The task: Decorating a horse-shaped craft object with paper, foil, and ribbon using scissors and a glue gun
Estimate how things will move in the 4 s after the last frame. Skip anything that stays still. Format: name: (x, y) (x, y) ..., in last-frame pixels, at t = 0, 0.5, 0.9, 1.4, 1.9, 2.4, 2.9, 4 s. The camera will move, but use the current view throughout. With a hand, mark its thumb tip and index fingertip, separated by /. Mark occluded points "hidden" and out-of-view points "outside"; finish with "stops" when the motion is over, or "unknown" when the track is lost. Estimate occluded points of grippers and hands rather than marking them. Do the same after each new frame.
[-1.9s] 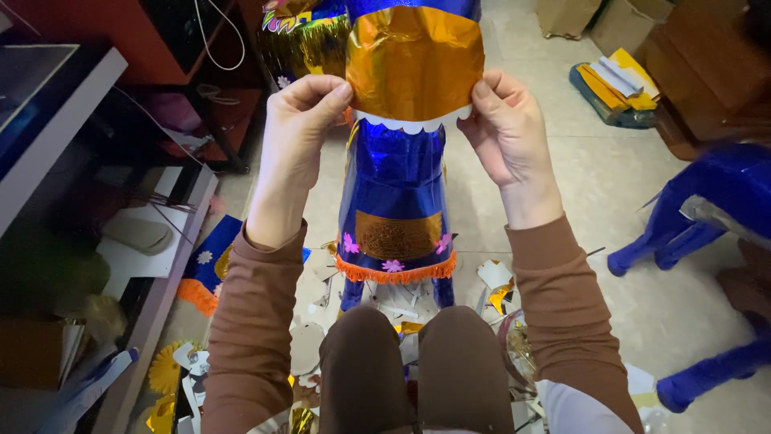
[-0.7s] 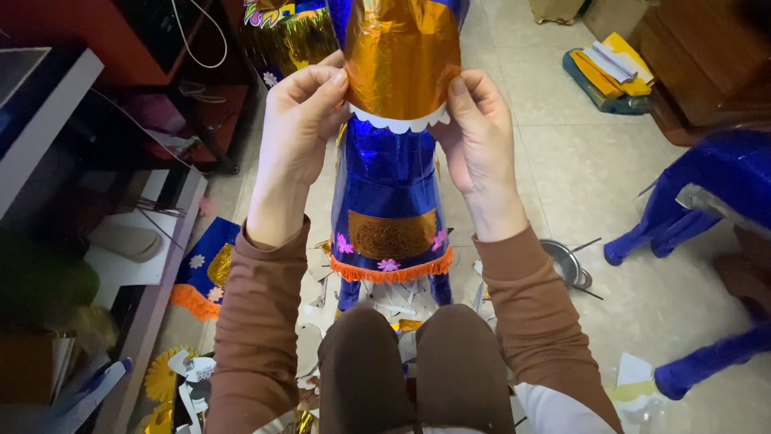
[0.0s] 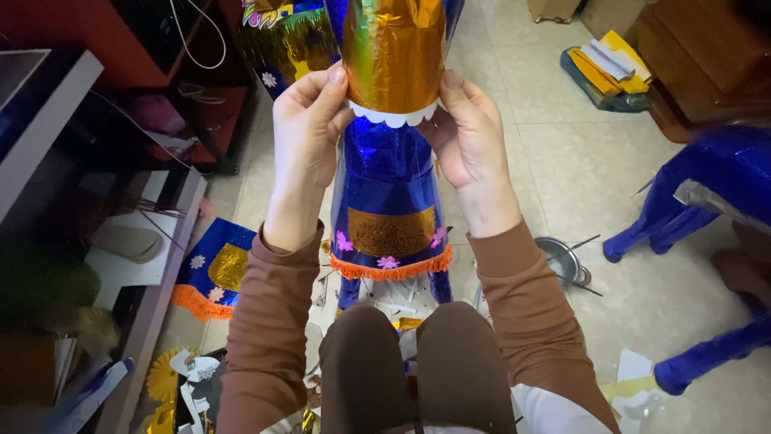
gold foil piece with white scalloped edge: (393, 58) (390, 58) (382, 58) (377, 64) (366, 61) (366, 87) (372, 90) (384, 66)
left hand: (336, 78)/(346, 74) (339, 83)/(340, 81) (336, 88)/(335, 83) (328, 89)/(334, 85) (384, 150)/(385, 107) (391, 142)/(395, 106) (385, 155)/(399, 111) (322, 72)/(373, 70)
right hand: (450, 82)/(437, 79) (438, 87)/(426, 75) (428, 86)/(412, 75) (426, 92)/(414, 89) (410, 119)/(372, 62) (358, 88)/(333, 41) (365, 93)/(347, 45) (440, 84)/(426, 76)

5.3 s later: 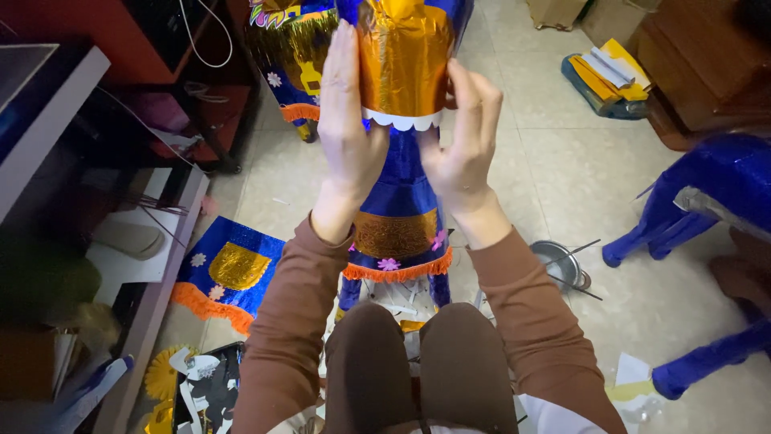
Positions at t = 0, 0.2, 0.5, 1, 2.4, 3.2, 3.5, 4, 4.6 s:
gold foil piece with white scalloped edge: (405, 63) (408, 62) (409, 62) (407, 62) (400, 63) (399, 59) (402, 46) (410, 49) (412, 47)
left hand: (387, 91)/(353, 37) (389, 78)/(355, 38) (386, 77)/(358, 34) (378, 80)/(361, 33) (385, 75)/(345, 22) (384, 82)/(334, 34) (381, 120)/(331, 58) (352, 59)/(404, 58) (355, 58)/(409, 56)
right hand: (426, 109)/(450, 61) (430, 95)/(452, 57) (430, 98)/(453, 60) (421, 81)/(456, 33) (418, 77)/(454, 31) (415, 92)/(468, 42) (410, 130)/(469, 65) (435, 130)/(465, 76) (418, 130)/(453, 78)

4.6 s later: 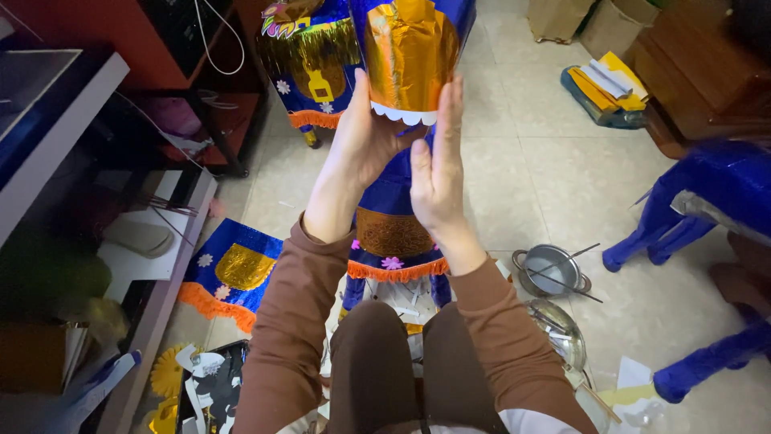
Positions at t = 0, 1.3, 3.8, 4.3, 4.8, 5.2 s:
long blue foil ribbon: hidden hidden hidden hidden (401, 391) (449, 377)
right hand: (415, 138)/(447, 89) (415, 132)/(409, 87) outside (500, 372)/(500, 365) (444, 346)/(448, 348) (441, 316)/(445, 318)

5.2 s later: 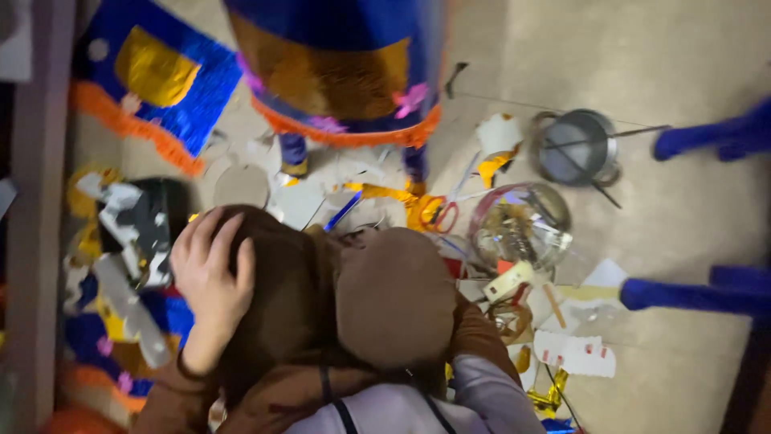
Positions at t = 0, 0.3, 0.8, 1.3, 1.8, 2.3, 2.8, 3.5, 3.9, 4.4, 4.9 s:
long blue foil ribbon: (402, 256) (445, 263) (592, 286) (511, 286) (448, 322) (411, 323) (374, 329) (262, 183) (240, 230) hidden hidden
left hand: (252, 238)/(245, 216) (278, 233)/(272, 211) (507, 320)/(523, 302) (506, 300)/(503, 302) (427, 309)/(439, 287) (405, 319)/(411, 307) (353, 312)/(355, 301) outside outside unknown
right hand: (407, 179)/(413, 182) (449, 192)/(455, 197) (542, 311)/(552, 319) (524, 324)/(509, 340) (443, 313)/(450, 331) (403, 311)/(431, 277) (410, 295)/(406, 294) outside outside unknown

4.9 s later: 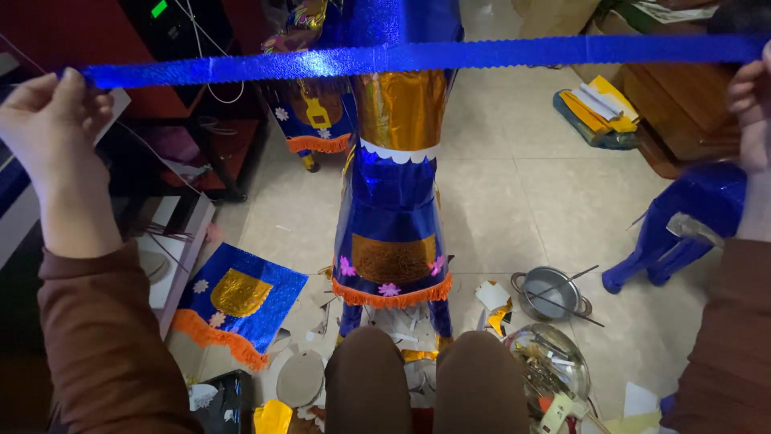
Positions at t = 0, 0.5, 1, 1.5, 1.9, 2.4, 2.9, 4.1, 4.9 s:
long blue foil ribbon: (410, 57) (420, 63) (395, 48) (407, 55) (402, 61) (389, 63) (389, 67) (399, 75) (406, 73)
left hand: (67, 76)/(66, 76) (161, 122)/(163, 122) (43, 72)/(58, 69) (155, 145)/(155, 142) (218, 164)/(218, 164) (278, 170)/(275, 172) (333, 161)/(331, 164) (353, 144)/(349, 150) (354, 139)/(356, 145)
right hand: outside/(760, 61) (737, 91)/(716, 112) unknown

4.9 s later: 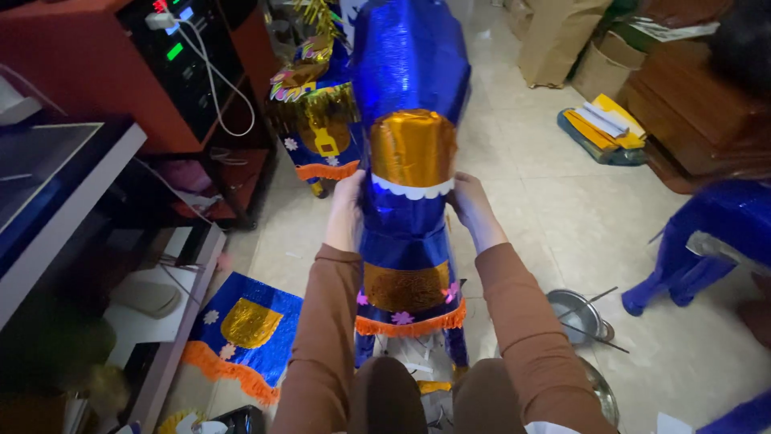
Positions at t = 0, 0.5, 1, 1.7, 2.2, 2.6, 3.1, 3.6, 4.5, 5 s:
long blue foil ribbon: (413, 104) (426, 97) (441, 95) (431, 99) (415, 98) (414, 92) (405, 101) (379, 106) (450, 162) (491, 317)
left hand: (364, 167)/(365, 173) (370, 171)/(368, 177) (377, 170)/(376, 176) (372, 174)/(370, 178) (362, 176)/(362, 181) (358, 177)/(359, 182) (361, 178)/(363, 182) (361, 178)/(353, 182) (22, 201)/(27, 185) (367, 198)/(377, 161)
right hand: (443, 179)/(441, 178) (447, 178)/(448, 174) (426, 186)/(429, 182) (451, 173)/(452, 171) (449, 177)/(444, 179) (455, 184)/(454, 187) (444, 185)/(443, 188) (436, 186)/(435, 189) outside (493, 161)/(481, 147)

